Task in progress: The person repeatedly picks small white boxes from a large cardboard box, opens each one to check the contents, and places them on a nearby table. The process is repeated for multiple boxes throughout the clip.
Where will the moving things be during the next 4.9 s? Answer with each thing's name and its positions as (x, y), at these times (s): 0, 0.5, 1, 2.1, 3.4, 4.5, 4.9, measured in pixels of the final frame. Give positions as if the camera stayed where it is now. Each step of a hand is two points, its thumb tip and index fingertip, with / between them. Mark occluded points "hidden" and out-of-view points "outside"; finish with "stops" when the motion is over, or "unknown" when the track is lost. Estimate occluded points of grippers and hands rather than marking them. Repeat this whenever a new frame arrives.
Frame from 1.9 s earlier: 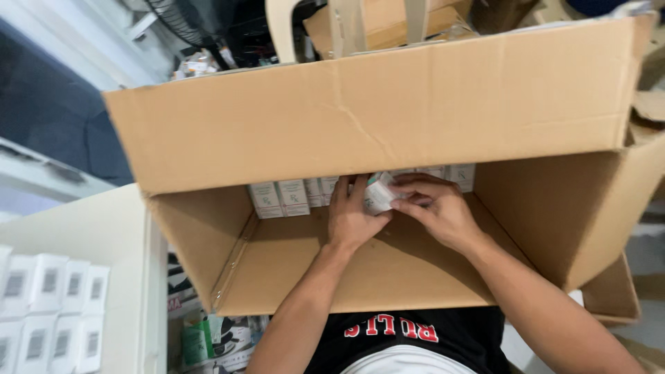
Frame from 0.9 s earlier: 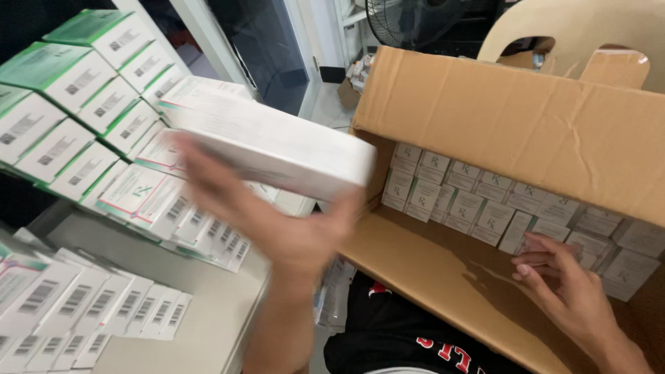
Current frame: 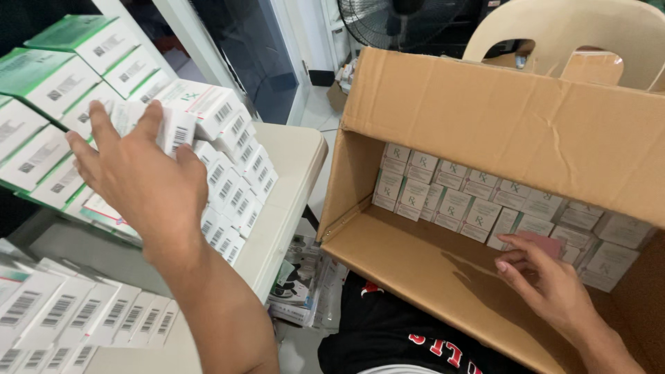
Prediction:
small white Rx medicine box: (154, 127) (166, 139) (166, 139) hidden hidden hidden hidden
left hand: (182, 155)/(155, 109) (175, 162)/(147, 120) (483, 241)/(482, 225) (460, 196)/(453, 186) (490, 283)/(505, 237) (481, 278)/(489, 233) (475, 275)/(489, 234)
right hand: (500, 264)/(504, 239) (500, 268)/(502, 241) (502, 272)/(499, 251) (507, 273)/(507, 246) (517, 278)/(513, 240) (531, 277)/(510, 260) (523, 281)/(516, 275)

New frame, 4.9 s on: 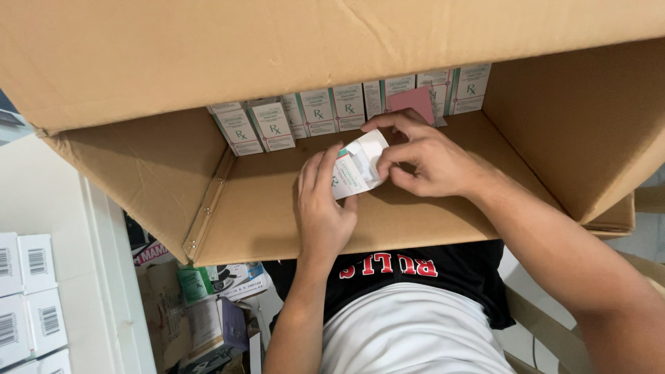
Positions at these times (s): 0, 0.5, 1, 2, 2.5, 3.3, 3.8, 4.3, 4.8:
small white Rx medicine box: (355, 169) (355, 168) (361, 167) (371, 178) (368, 176) (363, 178) (362, 173) (359, 176) (355, 181)
left hand: (350, 192)/(337, 146) (353, 191)/(336, 145) (373, 185)/(342, 148) (376, 187)/(356, 152) (371, 186)/(349, 153) (366, 184)/(330, 151) (364, 186)/(337, 169) (366, 185)/(335, 166) (367, 188)/(338, 170)
right hand: (392, 176)/(382, 175) (386, 179)/(367, 170) (386, 172)/(374, 156) (381, 179)/(388, 169) (380, 170)/(382, 161) (380, 172)/(365, 144) (383, 170)/(374, 141) (381, 169)/(369, 152) (378, 168)/(366, 161)

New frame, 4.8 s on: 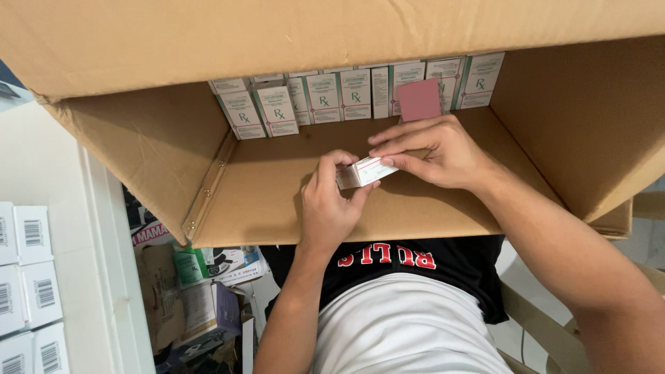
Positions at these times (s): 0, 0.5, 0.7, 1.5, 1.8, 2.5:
small white Rx medicine box: (365, 172) (382, 174) (373, 177) (326, 90) (333, 105) (243, 272)
left hand: (376, 180)/(348, 161) (385, 190)/(369, 168) (366, 189)/(358, 162) (326, 142)/(325, 126) (329, 121)/(317, 104) (207, 284)/(182, 262)
right hand: (389, 160)/(377, 152) (393, 166)/(381, 141) (375, 190)/(376, 157) (355, 135)/(354, 132) (359, 108)/(353, 102) (287, 311)/(217, 216)

